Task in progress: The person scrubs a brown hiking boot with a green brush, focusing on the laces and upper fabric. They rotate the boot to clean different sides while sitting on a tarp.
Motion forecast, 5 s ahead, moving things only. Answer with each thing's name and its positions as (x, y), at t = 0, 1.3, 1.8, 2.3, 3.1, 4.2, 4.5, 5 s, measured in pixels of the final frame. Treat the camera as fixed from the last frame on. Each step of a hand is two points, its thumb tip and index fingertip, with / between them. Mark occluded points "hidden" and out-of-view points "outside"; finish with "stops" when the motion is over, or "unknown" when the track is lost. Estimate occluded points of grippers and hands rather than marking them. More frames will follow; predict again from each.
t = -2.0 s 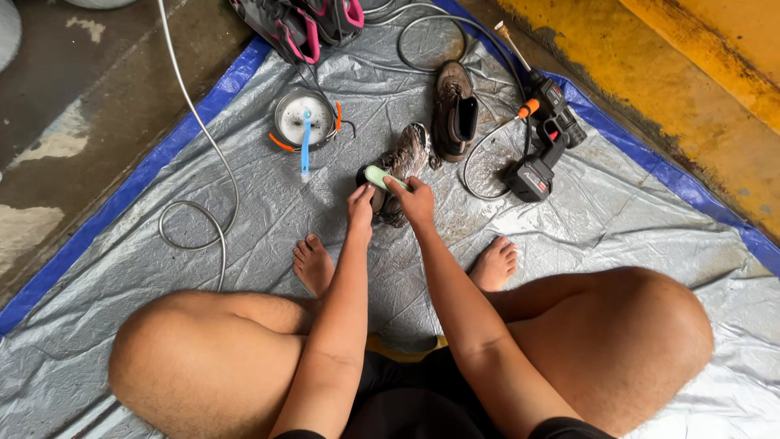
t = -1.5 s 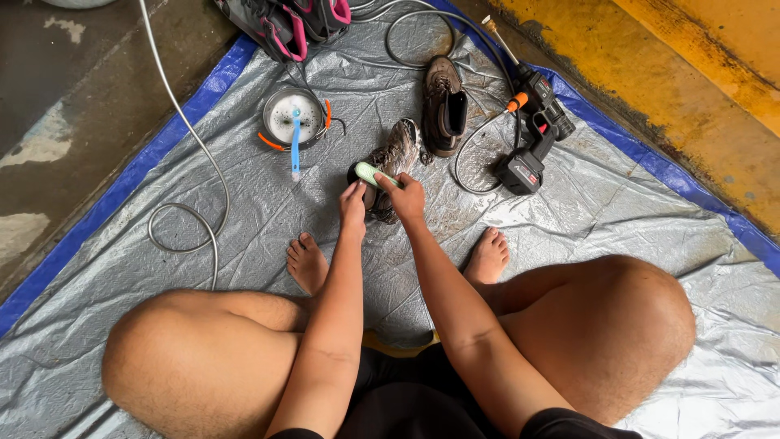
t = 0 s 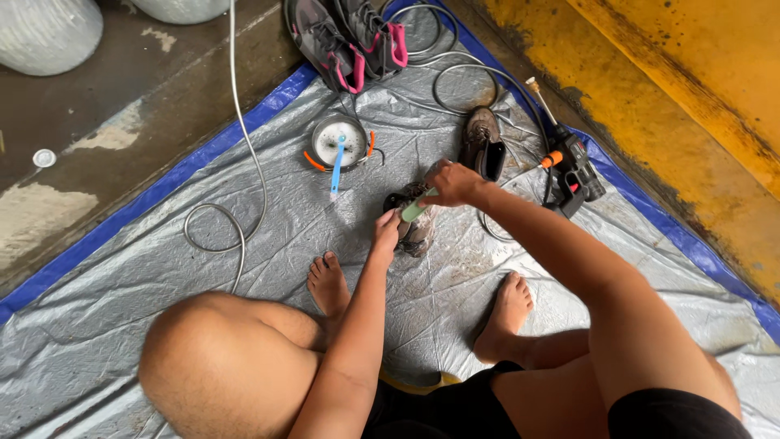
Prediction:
green scrub brush: (418, 206) (414, 214) (429, 200) (424, 183) (407, 209) (417, 208) (425, 203) (421, 201)
left hand: (400, 209)/(403, 206) (392, 211)/(395, 208) stops
right hand: (420, 209)/(434, 191) (416, 213)/(431, 209) (433, 198)/(449, 185) (424, 186)/(443, 169) (402, 208)/(425, 216) (414, 208)/(431, 219) (423, 204)/(440, 213) (417, 203)/(436, 214)

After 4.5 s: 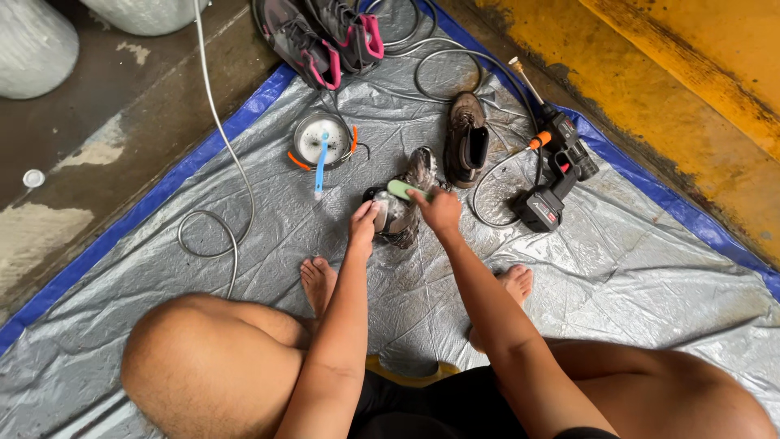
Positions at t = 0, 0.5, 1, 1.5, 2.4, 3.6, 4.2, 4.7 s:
green scrub brush: (408, 193) (404, 191) (403, 188) (406, 201) (418, 178) (386, 223) (394, 222) (401, 220)
left hand: (378, 201)/(375, 197) (382, 202)/(379, 197) (383, 204)/(382, 197) (378, 203)/(377, 198) (377, 205)/(376, 200) (394, 238)/(370, 203) (386, 239)/(364, 211) (386, 238)/(363, 211)
right hand: (405, 193)/(424, 201) (399, 192)/(420, 203) (403, 186)/(419, 201) (401, 203)/(421, 216) (417, 195)/(414, 180) (393, 235)/(387, 214) (404, 229)/(398, 214) (407, 229)/(404, 212)

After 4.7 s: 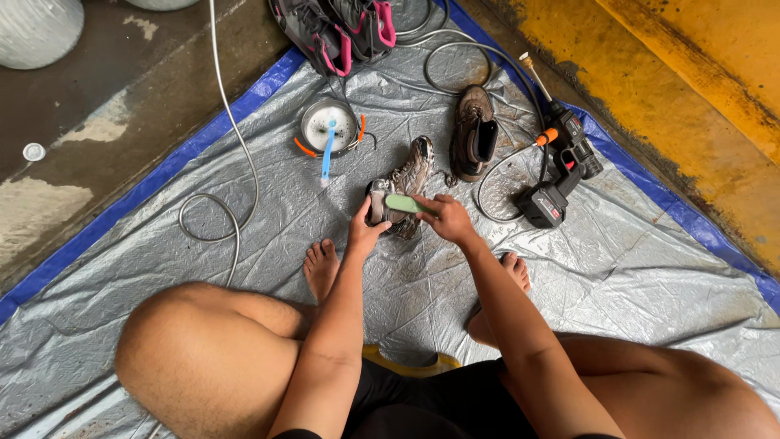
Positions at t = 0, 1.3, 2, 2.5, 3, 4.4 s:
green scrub brush: (408, 205) (392, 211) (385, 220) (383, 217) (388, 216) (414, 196)
left hand: (392, 223)/(370, 196) (350, 192)/(368, 192) (346, 187)/(374, 190) (339, 187)/(365, 184) (353, 184)/(359, 183) (387, 190)/(377, 186)
right hand: (414, 214)/(411, 197) (401, 220)/(397, 203) (393, 227)/(388, 212) (392, 223)/(389, 209) (398, 227)/(396, 211) (414, 208)/(418, 195)

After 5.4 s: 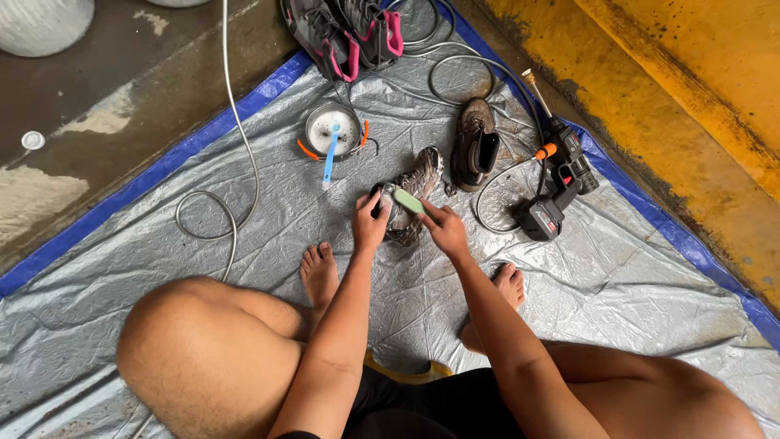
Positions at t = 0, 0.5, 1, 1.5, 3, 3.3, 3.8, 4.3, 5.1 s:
green scrub brush: (412, 204) (403, 199) (388, 199) (400, 206) (421, 191) (412, 203) (388, 213) (394, 215) (404, 211)
soapy brown hiking boot: (407, 198) (410, 196) (413, 196) (409, 195) (404, 204) (395, 197) stops
left hand: (387, 208)/(379, 190) (388, 209)/(382, 195) (392, 211)/(387, 197) (387, 210)/(382, 195) (385, 211)/(377, 189) (371, 211)/(357, 204) (359, 205)/(358, 202) (368, 205)/(356, 208) (367, 213)/(363, 222)
right hand: (417, 215)/(419, 202) (410, 209)/(412, 194) (393, 208)/(397, 192) (406, 215)/(409, 199) (419, 204)/(424, 187) (418, 214)/(420, 197) (394, 222)/(393, 208) (403, 223)/(399, 207) (413, 224)/(409, 207)

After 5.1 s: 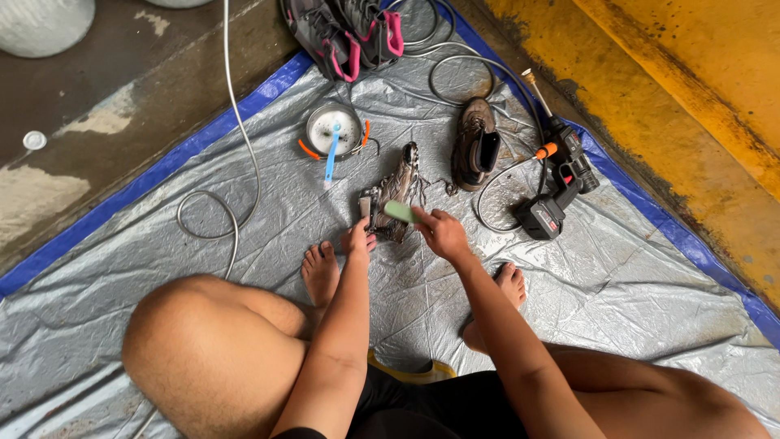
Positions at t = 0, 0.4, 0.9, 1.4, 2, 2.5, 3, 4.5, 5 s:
green scrub brush: (406, 213) (403, 233) (397, 220) (418, 206) (416, 189) (401, 175) (406, 169) (411, 166) (424, 175)
soapy brown hiking boot: (392, 198) (393, 197) (396, 194) (397, 201) (394, 188) (399, 185) (403, 180) (387, 183) (383, 177)
left hand: (368, 215)/(364, 224) (369, 217)/(363, 224) (370, 212)/(356, 214) (388, 219)/(370, 219) (390, 191)/(372, 167) (391, 193)/(383, 153) (405, 202)/(393, 155) (397, 186)/(381, 149) (387, 182)/(372, 147)
right hand: (414, 226)/(411, 209) (410, 240)/(408, 224) (404, 231)/(404, 215) (420, 218)/(427, 201) (416, 203)/(420, 184) (409, 192)/(409, 169) (413, 182)/(412, 163) (414, 184)/(419, 163) (421, 190)/(430, 169)

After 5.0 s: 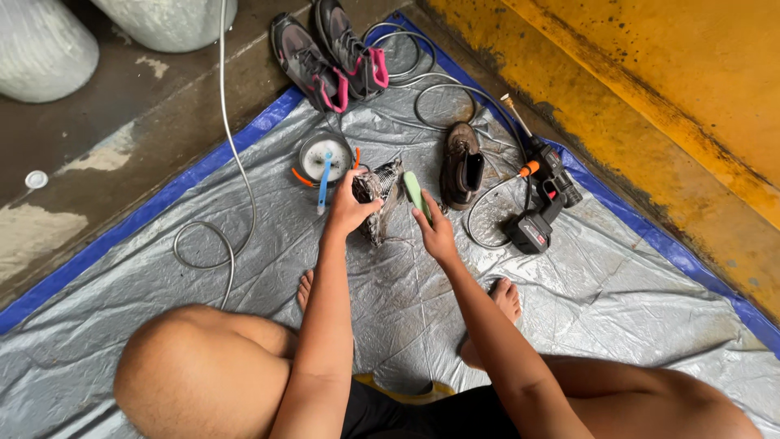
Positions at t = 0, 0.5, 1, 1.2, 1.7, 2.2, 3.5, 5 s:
green scrub brush: (416, 194) (410, 178) (415, 180) (416, 189) (401, 197) (394, 196) (395, 190) (396, 205)
soapy brown hiking boot: (377, 198) (378, 201) (383, 204) (382, 210) (376, 216) (376, 217) (380, 210) (377, 202)
left hand: (380, 202)/(365, 170) (381, 208)/(370, 174) (386, 205)/(375, 168) (377, 197)/(378, 169) (366, 196)/(373, 168) (375, 191)/(366, 182) (377, 195)/(374, 171) (366, 183)/(356, 166)
right hand: (413, 208)/(421, 188) (404, 193)/(410, 175) (412, 193)/(413, 175) (418, 205)/(416, 186) (408, 209)/(405, 194) (402, 207)/(399, 197) (396, 205)/(398, 185) (403, 218)/(401, 199)

